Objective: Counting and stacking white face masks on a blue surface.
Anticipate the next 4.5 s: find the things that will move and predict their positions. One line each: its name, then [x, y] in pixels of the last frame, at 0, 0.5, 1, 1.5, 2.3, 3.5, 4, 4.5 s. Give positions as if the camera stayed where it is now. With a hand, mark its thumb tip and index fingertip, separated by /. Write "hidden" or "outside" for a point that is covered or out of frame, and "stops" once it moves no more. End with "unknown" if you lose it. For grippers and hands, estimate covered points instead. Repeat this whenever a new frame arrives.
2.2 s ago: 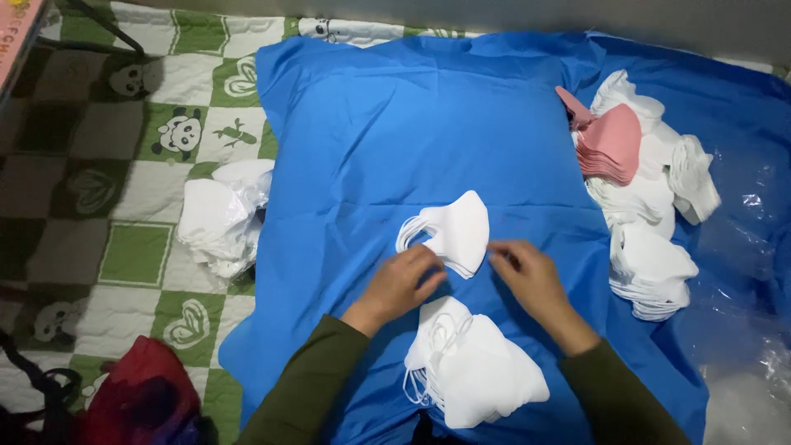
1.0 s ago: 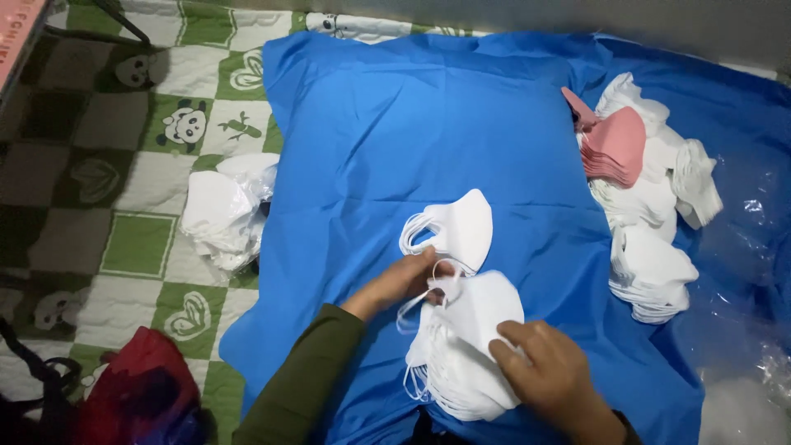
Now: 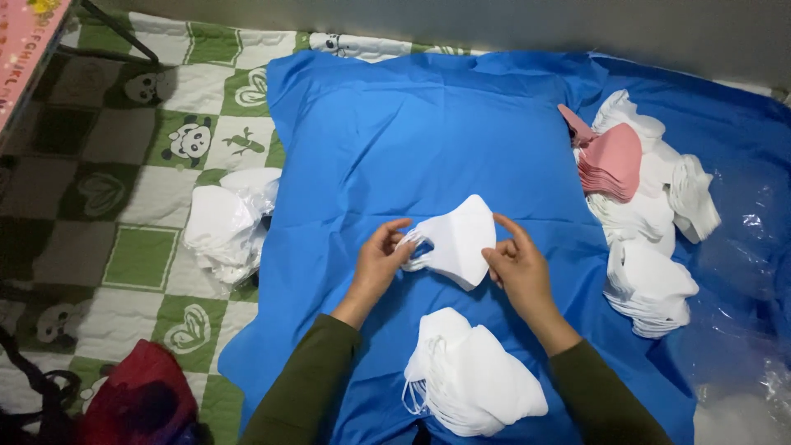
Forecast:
white face mask: [494, 376] [494, 376] [494, 376] [494, 376] [485, 374] [466, 235] [461, 237] [459, 239]
left hand: [414, 247]/[407, 221] [411, 246]/[419, 237] [429, 253]/[421, 254] [431, 252]/[422, 242] [429, 259]/[432, 249] [414, 247]/[412, 224] [413, 253]/[427, 241] [421, 249]/[416, 238]
right hand: [488, 251]/[496, 219] [491, 247]/[490, 224] [487, 249]/[485, 230] [489, 255]/[491, 232] [499, 376]/[498, 344] [497, 245]/[494, 231] [493, 244]/[484, 234] [490, 245]/[484, 233]

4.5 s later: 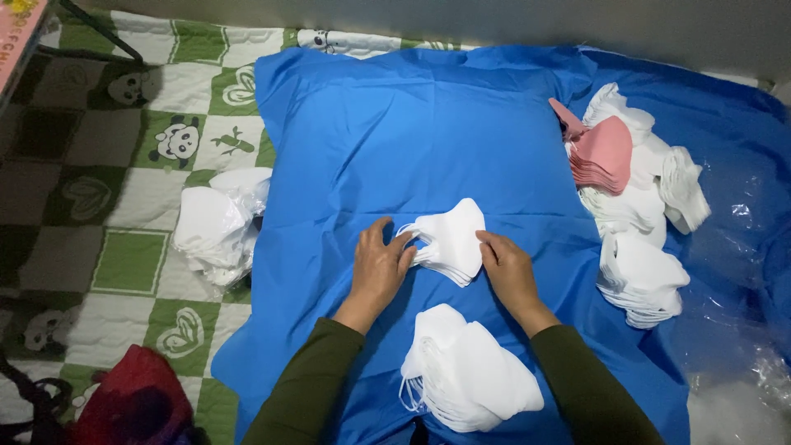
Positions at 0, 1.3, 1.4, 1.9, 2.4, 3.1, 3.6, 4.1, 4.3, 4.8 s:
white face mask: [488, 371] [484, 358] [480, 326] [463, 236] [455, 239] stops
white face mask: hidden hidden hidden [484, 371] [484, 371] [484, 371] [484, 371] [484, 371] [476, 368] [464, 338]
left hand: [414, 248]/[409, 237] [446, 326]/[468, 292] [444, 334]/[461, 310] [409, 241]/[408, 223] [405, 243]/[413, 236] [408, 246]/[408, 238] [413, 249]/[417, 237] [419, 257]/[424, 247] [421, 258]/[427, 250] [440, 290]/[458, 315]
right hand: [484, 243]/[478, 230] [504, 355]/[503, 346] [513, 333]/[509, 311] [497, 237]/[491, 214] [487, 238]/[477, 222] [481, 244]/[475, 227] [487, 363]/[494, 319] [492, 371]/[488, 344] [493, 365]/[489, 353] [501, 354]/[494, 345]

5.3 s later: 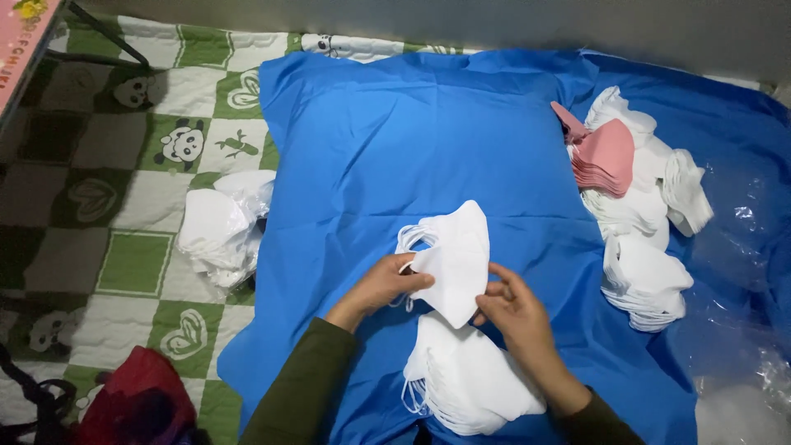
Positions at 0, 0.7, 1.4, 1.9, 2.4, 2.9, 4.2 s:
white face mask: [459, 257] [459, 242] [479, 234] [478, 254] [486, 265] [470, 245] [459, 241]
white face mask: [455, 284] [447, 344] [452, 330] [447, 296] [463, 346] [466, 339] [466, 339]
left hand: [428, 281]/[430, 275] [424, 323]/[421, 313] [431, 319]/[430, 306] [430, 291]/[429, 280] [416, 359]/[438, 326] [420, 241]/[416, 237] [420, 250]/[411, 240]
right hand: [481, 302]/[486, 266] [477, 266]/[498, 244] [508, 246]/[498, 232] [512, 242]/[506, 227] [522, 247]/[516, 237] [503, 239]/[506, 214] [490, 261]/[491, 245]

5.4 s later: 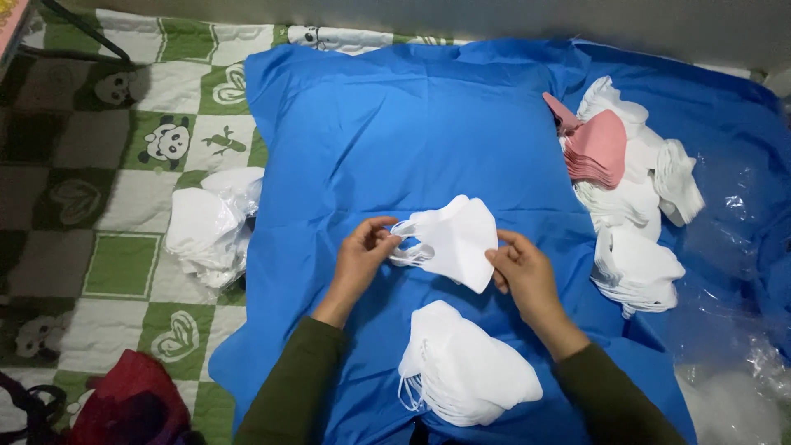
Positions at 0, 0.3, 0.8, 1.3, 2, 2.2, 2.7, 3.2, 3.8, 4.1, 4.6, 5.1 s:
white face mask: [461, 246] [450, 229] [448, 234] [446, 235] [448, 233] [448, 233] [448, 233] hidden hidden hidden hidden hidden
white face mask: [487, 367] [487, 367] [487, 367] [487, 367] [474, 363] [472, 354] [465, 304] [451, 249] [452, 231] [453, 231] [451, 234] [451, 237]
left hand: [402, 242]/[394, 220] [400, 238]/[402, 225] [397, 240]/[405, 233] [404, 243]/[403, 237] [407, 244]/[404, 227] [406, 245]/[407, 228] [412, 262]/[437, 250] [413, 252]/[410, 226] [403, 243]/[404, 225] [404, 241]/[407, 224] [404, 245]/[412, 240] [407, 241]/[407, 238]
right hand: [490, 252]/[491, 236] [482, 234]/[486, 216] [478, 238]/[482, 218] [472, 242]/[470, 223] [484, 362]/[479, 332] [484, 359]/[479, 342] [501, 322]/[489, 305] [485, 256]/[481, 248] [482, 238]/[475, 217] [482, 239]/[475, 218] [482, 243]/[475, 222] [482, 251]/[481, 224]

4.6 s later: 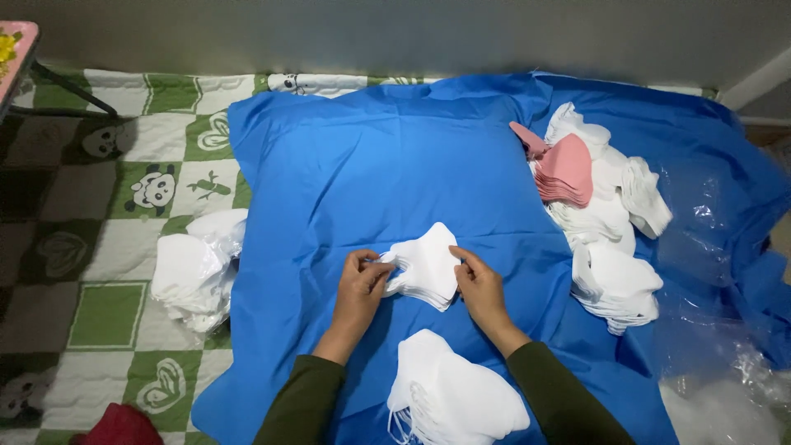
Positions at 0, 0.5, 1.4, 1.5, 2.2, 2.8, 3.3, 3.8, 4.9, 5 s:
white face mask: [476, 396] [476, 396] [476, 396] [464, 401] [469, 358] [464, 389] [451, 397] [454, 407] [448, 415] [453, 422]
left hand: [384, 275]/[392, 270] [387, 271]/[387, 268] [388, 280]/[389, 266] [387, 281]/[388, 266] [428, 341]/[443, 310] [432, 358]/[438, 351] [438, 360]/[464, 344] [435, 385]/[445, 372] [418, 412]/[428, 386] [414, 393]/[422, 366]
right hand: [460, 269]/[452, 249] [460, 277]/[458, 250] [488, 412]/[472, 380] [488, 409]/[469, 383] [501, 364]/[491, 335] [494, 384]/[485, 367] [496, 388]/[486, 394] [510, 423]/[509, 438] [468, 417]/[466, 393] [475, 423]/[470, 400]

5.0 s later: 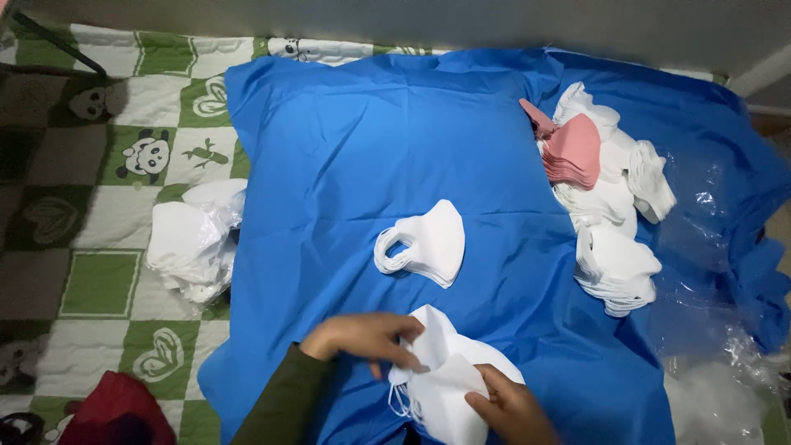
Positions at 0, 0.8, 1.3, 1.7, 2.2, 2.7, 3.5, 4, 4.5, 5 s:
white face mask: [452, 396] [444, 263] [433, 236] [432, 235] [430, 238] [430, 239] [432, 232] stops
white face mask: [426, 344] [417, 350] [417, 350] [417, 350] [417, 350] [417, 350] [417, 350] [408, 353] [407, 354] [430, 273]
left hand: [416, 367]/[421, 342] [414, 263]/[406, 239] [391, 240]/[392, 226] [391, 245]/[390, 226] [385, 245]/[389, 228] [388, 243]/[386, 226] [378, 229]/[379, 211] [380, 232]/[381, 213] [386, 236]/[388, 215] [406, 268]/[406, 266]
right hand: [472, 397]/[467, 375] [475, 282]/[469, 260] [462, 248]/[453, 229] [460, 250]/[454, 230] [457, 251]/[452, 231] [461, 248]/[456, 230] [423, 340]/[427, 310] [416, 339]/[410, 302] [416, 342]/[404, 320] [451, 268]/[450, 233]

